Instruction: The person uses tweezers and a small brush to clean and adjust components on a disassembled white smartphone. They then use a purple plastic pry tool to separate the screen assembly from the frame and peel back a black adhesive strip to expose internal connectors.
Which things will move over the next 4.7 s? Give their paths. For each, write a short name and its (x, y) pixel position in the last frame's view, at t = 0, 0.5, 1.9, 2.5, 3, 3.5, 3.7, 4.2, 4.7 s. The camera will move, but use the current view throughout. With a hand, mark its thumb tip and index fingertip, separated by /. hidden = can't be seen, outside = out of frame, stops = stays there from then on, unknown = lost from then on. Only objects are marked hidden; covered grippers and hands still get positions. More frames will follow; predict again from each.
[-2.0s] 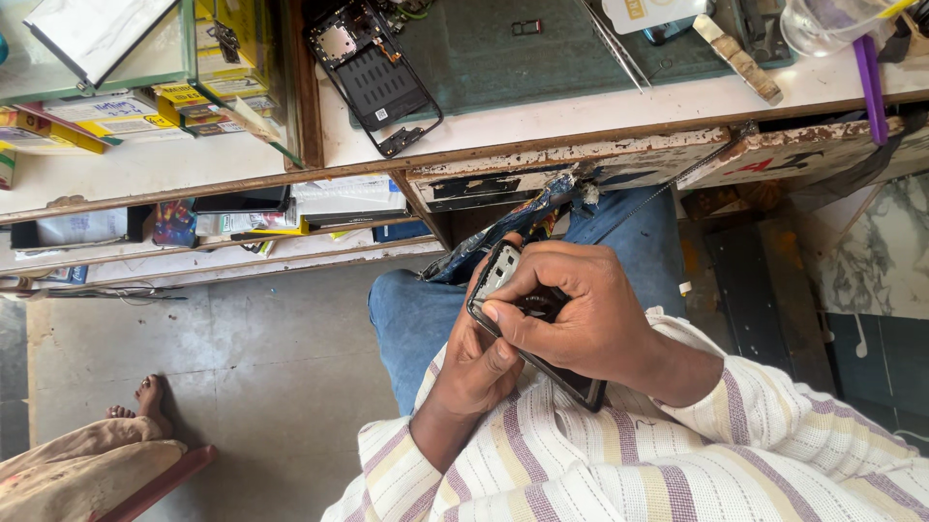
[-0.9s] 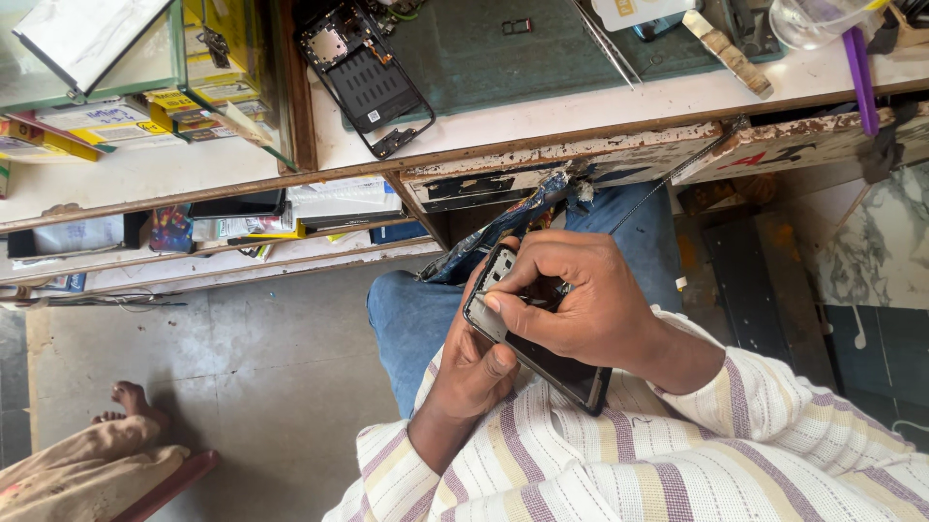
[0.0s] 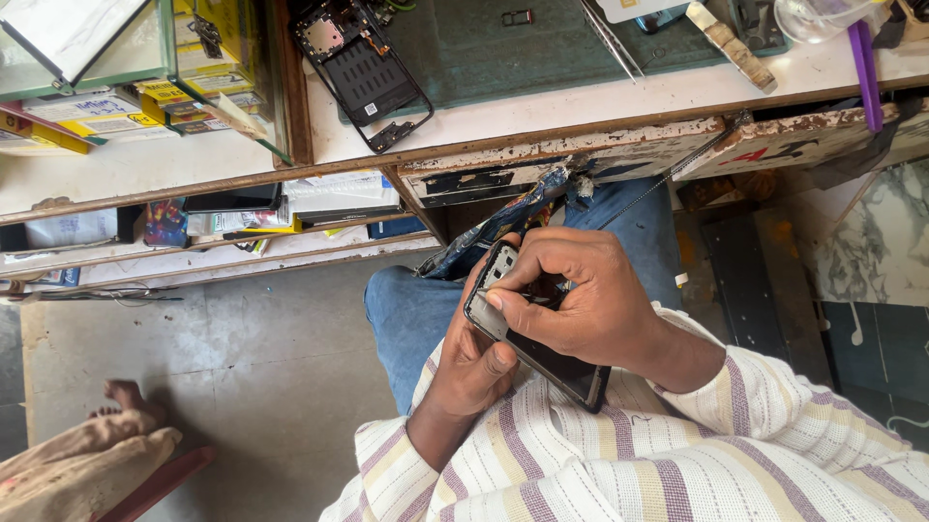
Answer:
smartphone frame with black and silver panel: (534, 334) (534, 331) (530, 326) (527, 326) (527, 327) (531, 327) (533, 325) (524, 315) (511, 288)
small thin metal pick: (483, 293) (485, 283) (475, 298) (474, 295) (476, 289) (491, 254) (495, 245) hidden hidden
left hand: (504, 353)/(506, 246) (506, 353)/(504, 247) (503, 346)/(501, 240) (496, 345)/(501, 243) (498, 347)/(502, 241) (501, 352)/(497, 245) (504, 353)/(497, 246) (497, 346)/(485, 234) (470, 319)/(455, 214)
right hand: (500, 301)/(509, 294) (501, 289)/(513, 285) (493, 307)/(499, 300) (491, 305)/(498, 301) (494, 298)/(502, 289) (501, 261)/(513, 259) (504, 252)/(515, 255) (528, 248)/(542, 252) (559, 264)/(561, 258)

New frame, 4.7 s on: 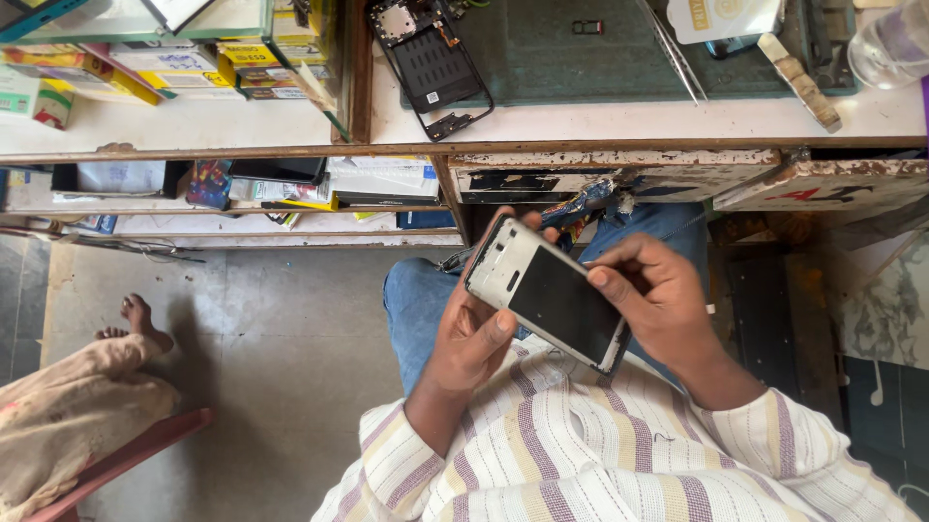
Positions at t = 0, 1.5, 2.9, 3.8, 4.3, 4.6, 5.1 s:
smartphone frame with black and silver panel: (549, 294) (585, 326) (595, 312) (597, 325) (593, 325) (593, 327) (589, 310)
small thin metal pick: hidden (701, 197) hidden hidden hidden (541, 351) (531, 355)
left hand: (512, 318)/(505, 215) (562, 261)/(634, 289) (565, 260)/(596, 298) (574, 272)/(596, 312) (570, 273)/(595, 305) (570, 275)/(597, 308) (567, 263)/(615, 284)
right hand: (597, 278)/(599, 273) (713, 211)/(713, 205) (546, 350)/(537, 337) (549, 362)/(536, 352) (550, 370)/(545, 357) (556, 354)/(550, 340) (558, 374)/(543, 357)

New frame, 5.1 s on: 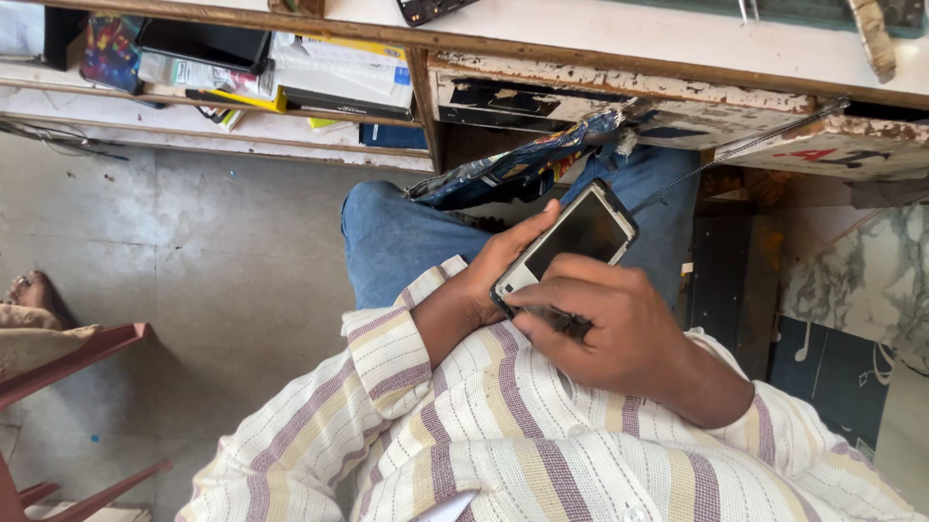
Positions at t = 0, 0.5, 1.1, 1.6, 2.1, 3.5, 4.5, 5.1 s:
left hand: (550, 201)/(597, 228) (540, 196)/(586, 235) (543, 197)/(584, 220) (541, 199)/(579, 224) (535, 196)/(586, 216) (524, 192)/(585, 209) stops
right hand: (531, 320)/(517, 301) (552, 260)/(529, 247) (526, 298)/(525, 282) (515, 307)/(519, 294) stops

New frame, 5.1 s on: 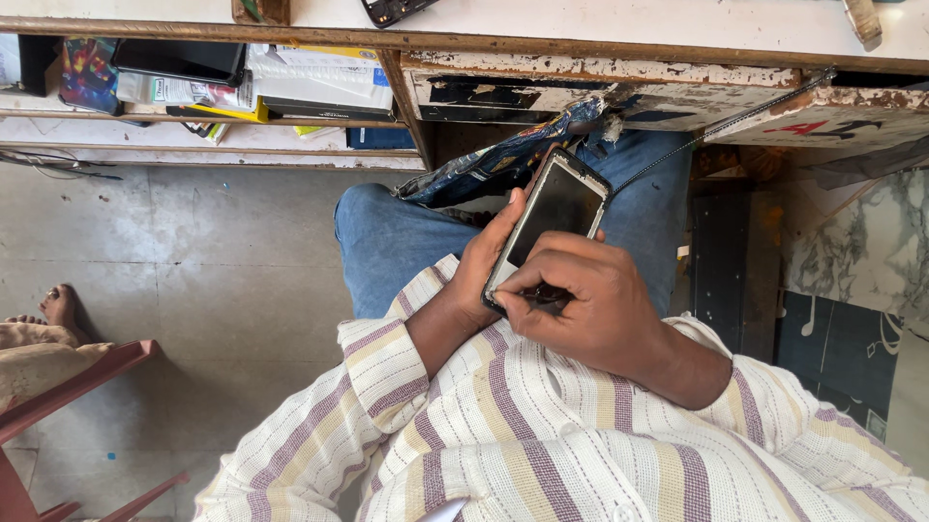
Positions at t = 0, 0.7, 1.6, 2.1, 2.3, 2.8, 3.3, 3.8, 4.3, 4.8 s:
smartphone frame with black and silver panel: (549, 235) (549, 235) (549, 231) (549, 237) (550, 240) (546, 252) (548, 251) (547, 246) (520, 237) (514, 250)
small thin metal pick: (492, 291) (497, 283) (490, 295) (500, 278) (505, 272) (535, 217) (564, 153) (629, 139) (795, 202) hidden
left hand: (511, 190)/(569, 194) (511, 191)/(564, 194) (510, 191)/(570, 192) (511, 192)/(563, 210) (512, 194)/(565, 205) (512, 196)/(577, 228) (516, 197)/(585, 221) (505, 200)/(562, 162) (476, 188)/(554, 149) (474, 193)/(557, 184)
right hand: (506, 304)/(513, 289) (510, 293)/(516, 278) (504, 306)/(506, 292) (511, 289)/(517, 274) (516, 281)/(520, 266) (546, 224)/(553, 215) (571, 157)/(584, 158) (643, 152)/(657, 157) (800, 210)/(804, 194) outside

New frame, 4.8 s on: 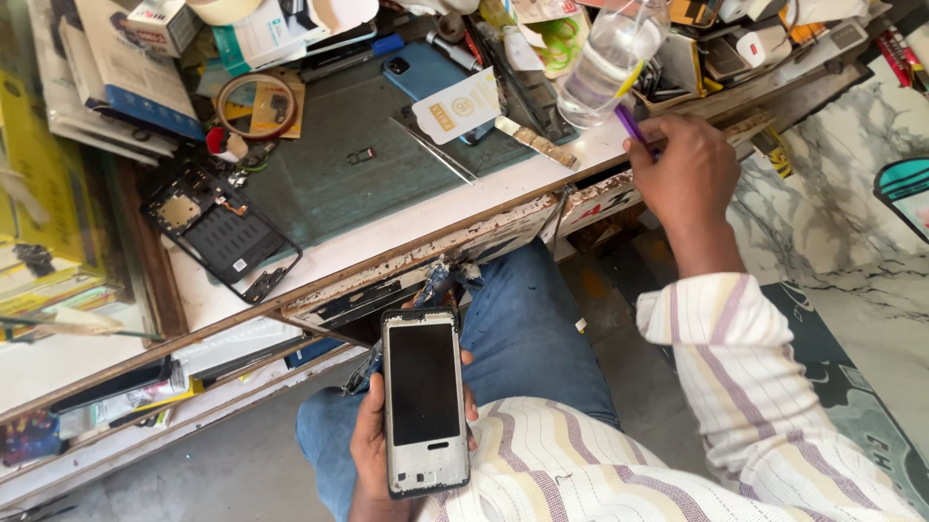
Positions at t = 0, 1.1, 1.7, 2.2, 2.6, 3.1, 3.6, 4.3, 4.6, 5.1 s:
smartphone frame with black and silver panel: (425, 403) (480, 382) (476, 395) (461, 399) (450, 398) (462, 401) (458, 396) (437, 352) (421, 338) (390, 328)
purple toothbrush: (633, 129) (486, 401) (510, 300) (510, 285) (559, 256) (539, 288) (540, 304) (548, 408) (537, 375) (562, 332)
left hand: (371, 375)/(435, 334) (428, 339)/(489, 325) (426, 344)/(494, 323) (408, 360)/(487, 339) (406, 360)/(473, 334) (415, 361)/(480, 337) (412, 364)/(472, 332) (380, 331)/(446, 294) (359, 328)/(420, 275) (327, 326)/(376, 263)
right hand: (633, 140)/(645, 134) (513, 383)/(522, 370) (532, 290)/(546, 283) (537, 288)/(553, 278) (573, 271)/(593, 263) (566, 285)/(573, 274) (572, 314)/(584, 307) (577, 379)/(593, 376) (563, 369)/(577, 365) (569, 344)/(584, 340)

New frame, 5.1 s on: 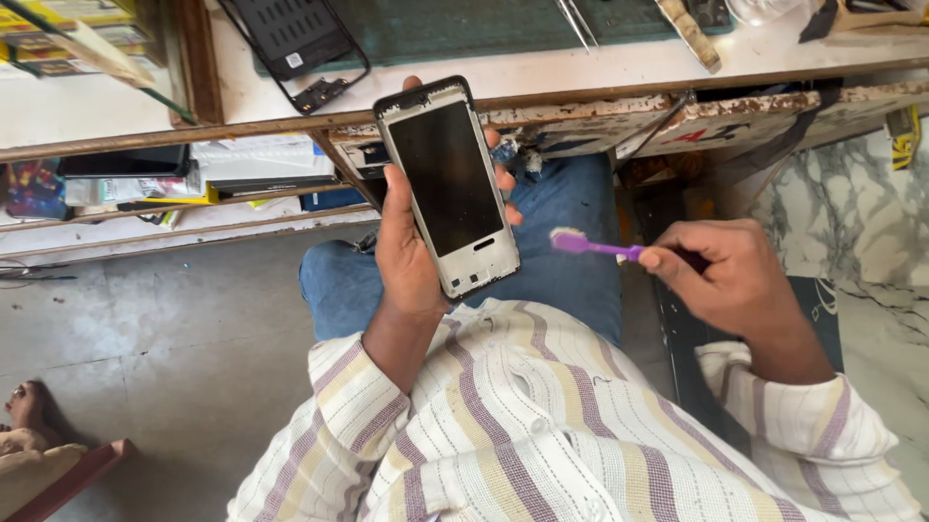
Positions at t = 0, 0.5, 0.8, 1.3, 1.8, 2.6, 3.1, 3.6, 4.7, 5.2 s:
smartphone frame with black and silver panel: (447, 188) (456, 190) (445, 192) (456, 188) (450, 192) (454, 176) (452, 170) (436, 179) (459, 226) (473, 206)
purple toothbrush: (624, 251) (547, 300) (645, 244) (526, 295) (520, 326) (521, 283) (472, 266) (577, 208) outside outside
left hand: (382, 164)/(452, 111) (384, 167)/(457, 122) (379, 168)/(450, 117) (393, 164)/(459, 117) (379, 163)/(439, 104) (383, 159)/(476, 122) (398, 182)/(425, 110) (369, 167)/(444, 124) (390, 187)/(473, 150) (392, 164)/(486, 128)
right hand: (621, 265)/(634, 267) (580, 287)/(601, 283) (652, 256)/(662, 258) (557, 314)/(566, 317) (545, 297)/(580, 300) (524, 308)/(517, 272) (501, 298)/(503, 289) (545, 256)/(545, 272) (734, 63)/(792, 1) (618, 199)/(607, 194)

